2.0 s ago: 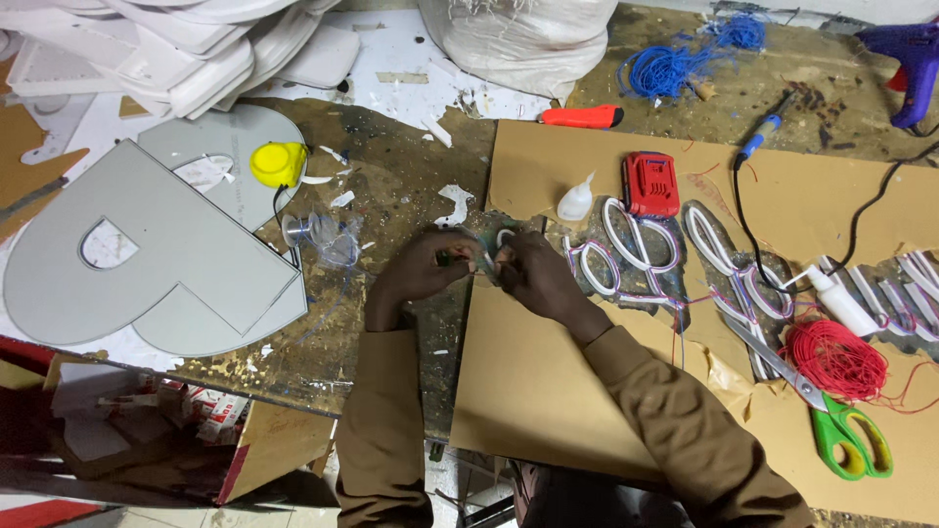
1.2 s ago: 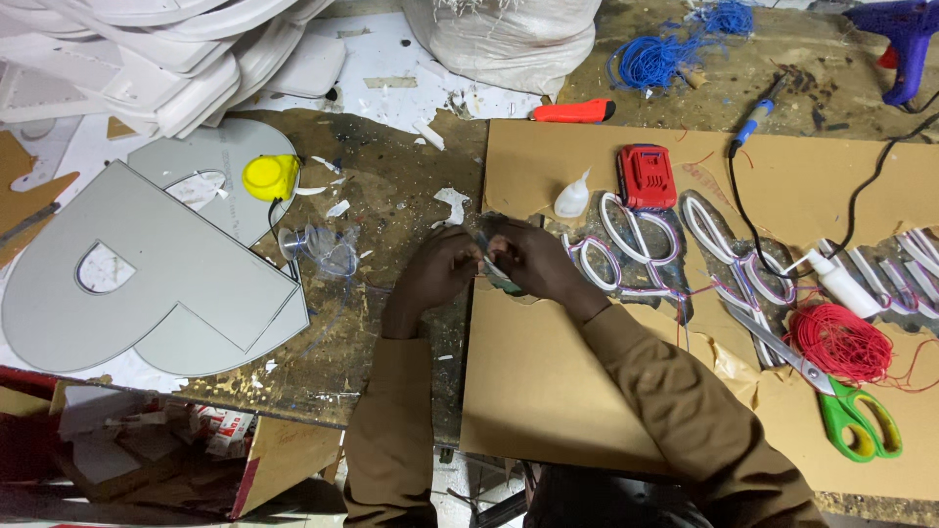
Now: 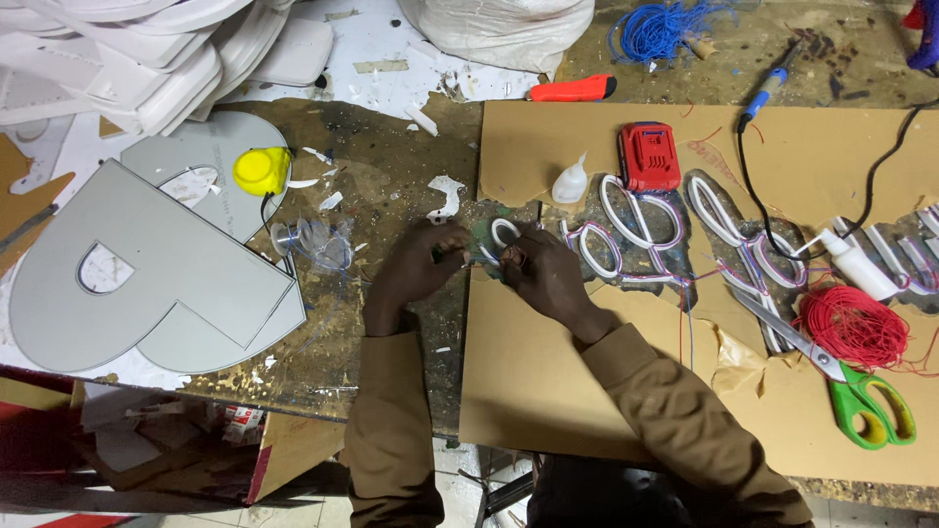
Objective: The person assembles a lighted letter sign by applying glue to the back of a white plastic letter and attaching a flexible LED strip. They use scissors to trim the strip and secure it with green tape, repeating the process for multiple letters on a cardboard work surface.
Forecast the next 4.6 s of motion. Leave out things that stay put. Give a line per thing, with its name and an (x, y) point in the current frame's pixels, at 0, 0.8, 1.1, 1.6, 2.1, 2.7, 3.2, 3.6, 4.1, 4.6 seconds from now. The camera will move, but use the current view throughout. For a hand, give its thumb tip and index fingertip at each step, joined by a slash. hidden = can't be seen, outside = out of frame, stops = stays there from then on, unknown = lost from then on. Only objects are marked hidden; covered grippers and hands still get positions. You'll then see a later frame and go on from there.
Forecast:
green-handled scissors: (839, 371) (839, 371) (839, 371) (839, 371) (839, 371) (815, 362) (769, 380) (599, 352) (563, 318) (555, 326)
thin blue and red wire: (475, 264) (385, 291) (388, 286) (391, 296) (400, 297) (410, 298) (418, 299) (407, 303) stops
left hand: (464, 258)/(471, 245) (496, 261)/(499, 257) (496, 261)/(498, 256) (494, 259)/(496, 252) (507, 250)/(508, 249) (487, 234)/(488, 232) (497, 257)/(496, 251) stops
right hand: (497, 263)/(512, 261) (508, 262)/(515, 261) (509, 261)/(510, 253) (625, 270)/(626, 247) (785, 338)/(782, 320) (865, 434)/(883, 407) (804, 461)/(800, 395) (618, 383)/(598, 334) (568, 325)/(557, 309) (555, 332)/(544, 312)

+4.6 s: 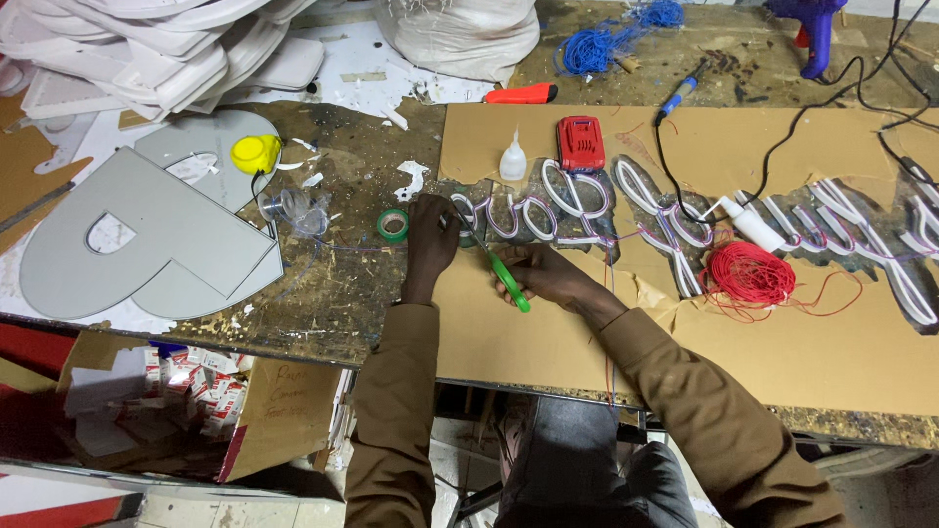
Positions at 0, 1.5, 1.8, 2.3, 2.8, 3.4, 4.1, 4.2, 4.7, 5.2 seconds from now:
green-handled scissors: (502, 273) (505, 259) (505, 259) (505, 259) (505, 259) (505, 259) (505, 259) (555, 280) (550, 276) (508, 259)
thin blue and red wire: (373, 249) (361, 246) (362, 245) (360, 245) (363, 249) (362, 249) (352, 246) stops
left hand: (453, 218)/(453, 215) (444, 213)/(446, 211) (444, 212)/(444, 208) (441, 206)/(442, 208) (445, 217)/(444, 209) (440, 211)/(442, 200) (423, 220)/(426, 215) (420, 217)/(426, 213) (424, 225)/(426, 217) (425, 224)/(428, 220)
right hand: (497, 270)/(492, 260) (457, 216)/(449, 201) (457, 215)/(455, 206) (456, 214)/(455, 203) (453, 218)/(451, 199) (492, 217)/(503, 211) (596, 303)/(589, 285) (608, 312)/(598, 295) (590, 316)/(590, 305) (528, 268)/(526, 289)

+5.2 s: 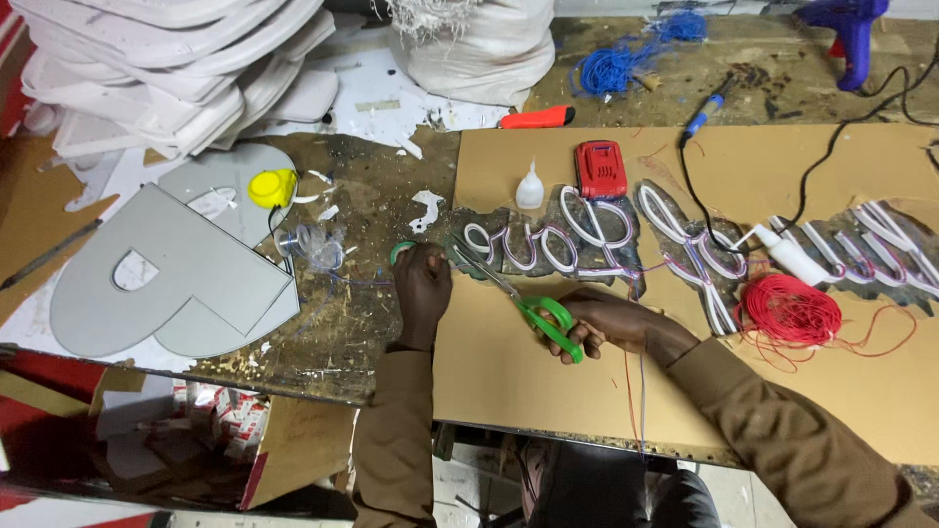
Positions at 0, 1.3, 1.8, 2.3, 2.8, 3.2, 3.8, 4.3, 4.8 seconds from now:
green-handled scissors: (522, 304) (492, 288) (491, 288) (488, 284) (486, 280) (488, 283) (571, 315) (521, 321) (521, 321)
thin blue and red wire: (367, 282) (372, 279) (371, 279) (370, 279) (370, 281) (371, 280) (364, 280) (350, 278) (346, 277)
right hand: (544, 312)/(542, 332) (513, 301)/(512, 318) (513, 301)/(510, 319) (511, 297)/(508, 315) (508, 291)/(508, 311) (505, 299)/(506, 313) (615, 336)/(604, 316) (539, 300)/(532, 290) (459, 257)/(461, 242)

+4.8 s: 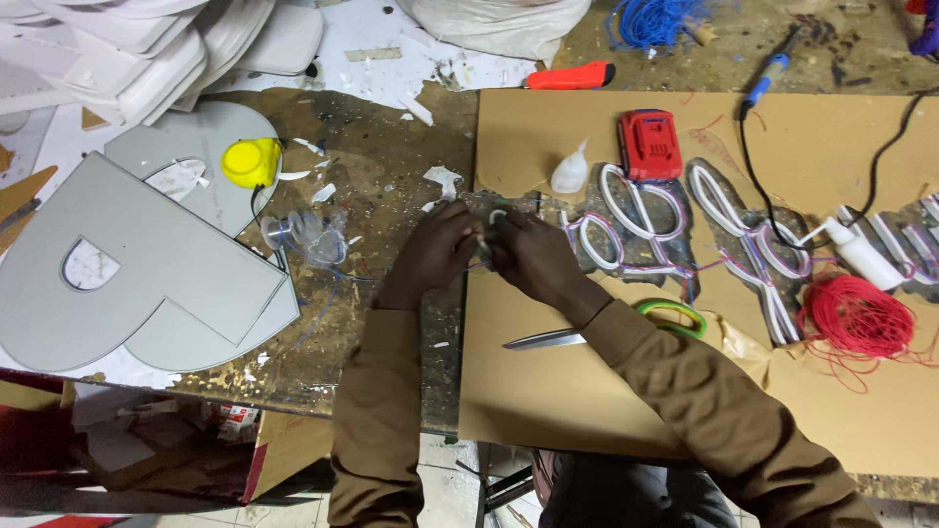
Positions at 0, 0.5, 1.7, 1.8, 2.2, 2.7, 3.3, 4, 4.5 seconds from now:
thin blue and red wire: (361, 279) (359, 279) (349, 284) (354, 284) (365, 282) (360, 282) (433, 234) (400, 216) (401, 214)
left hand: (479, 236)/(480, 235) (472, 237)/(470, 236) (469, 262)/(466, 264) (477, 277)/(479, 269) (476, 259)/(475, 257) (470, 272)/(463, 267) (422, 254)/(428, 235) (482, 259)/(485, 250) (481, 257)/(484, 252)
right hand: (493, 253)/(495, 234) (479, 245)/(482, 219) (541, 298)/(540, 282) (538, 326)/(537, 318) (572, 354)/(571, 336) (527, 279)/(522, 260) (499, 257)/(498, 254) (509, 259)/(504, 253) (512, 246)/(511, 239)

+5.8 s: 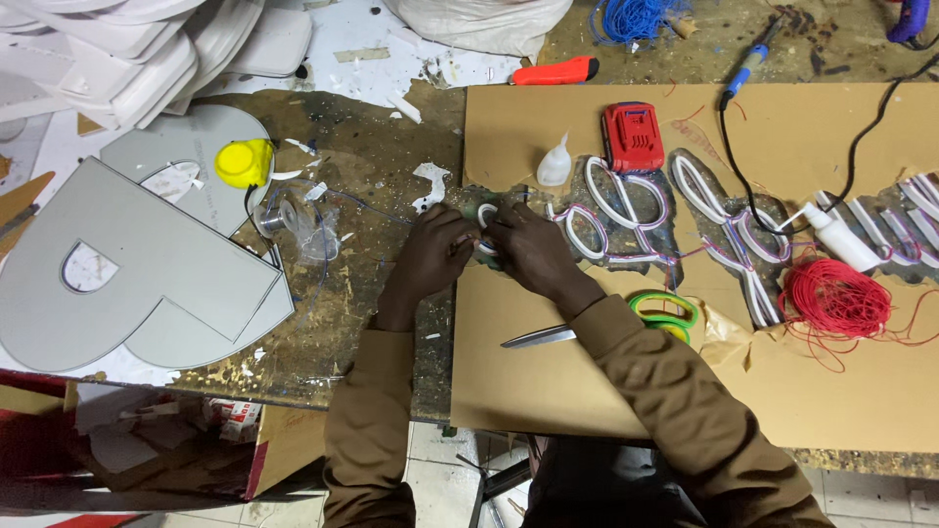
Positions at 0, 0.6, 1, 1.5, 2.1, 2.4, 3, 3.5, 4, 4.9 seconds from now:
green-handled scissors: (574, 331) (574, 331) (574, 331) (574, 331) (574, 331) (574, 331) (633, 330) (595, 375) (583, 360) (575, 345)
thin blue and red wire: (380, 210) (385, 215) (382, 211) (383, 211) (385, 221) (390, 223) (392, 241) (394, 256) (402, 262) (405, 265)
left hand: (474, 242)/(477, 240) (475, 243)/(477, 240) (474, 250)/(472, 245) (471, 251)/(471, 245) (473, 245)/(476, 240) (474, 246)/(475, 240) (468, 259)/(467, 258) (479, 265)/(478, 264) (482, 268)/(484, 264) (485, 270)/(486, 267)
right hand: (498, 254)/(486, 234) (499, 257)/(488, 237) (499, 250)/(489, 237) (499, 248)/(491, 235) (507, 254)/(491, 228) (653, 323)/(638, 306) (663, 348)/(653, 321) (614, 403)/(597, 401) (595, 374)/(582, 400) (600, 362)/(594, 384)

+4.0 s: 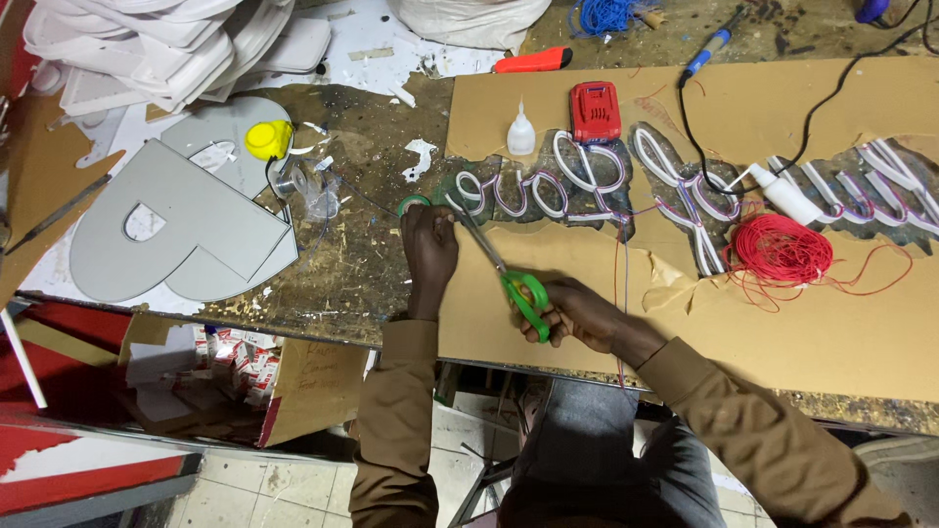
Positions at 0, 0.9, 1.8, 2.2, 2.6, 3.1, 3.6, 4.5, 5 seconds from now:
green-handled scissors: (508, 276) (511, 273) (499, 268) (497, 268) (549, 237) (563, 250) (583, 258) stops
left hand: (448, 219)/(449, 216) (450, 221)/(450, 217) (449, 224)/(449, 220) (450, 223)/(450, 219) (408, 220)/(401, 193) (443, 216)/(446, 208) (444, 214)/(444, 206) (451, 205)/(449, 198) (451, 209)/(447, 205)
right hand: (518, 288)/(514, 318) (530, 285)/(529, 309) (510, 280)/(513, 300) (508, 285)/(513, 302) (573, 270)/(563, 252) (572, 260)/(579, 247) (458, 213)/(457, 203) (460, 217)/(458, 206) (464, 230)/(457, 208)

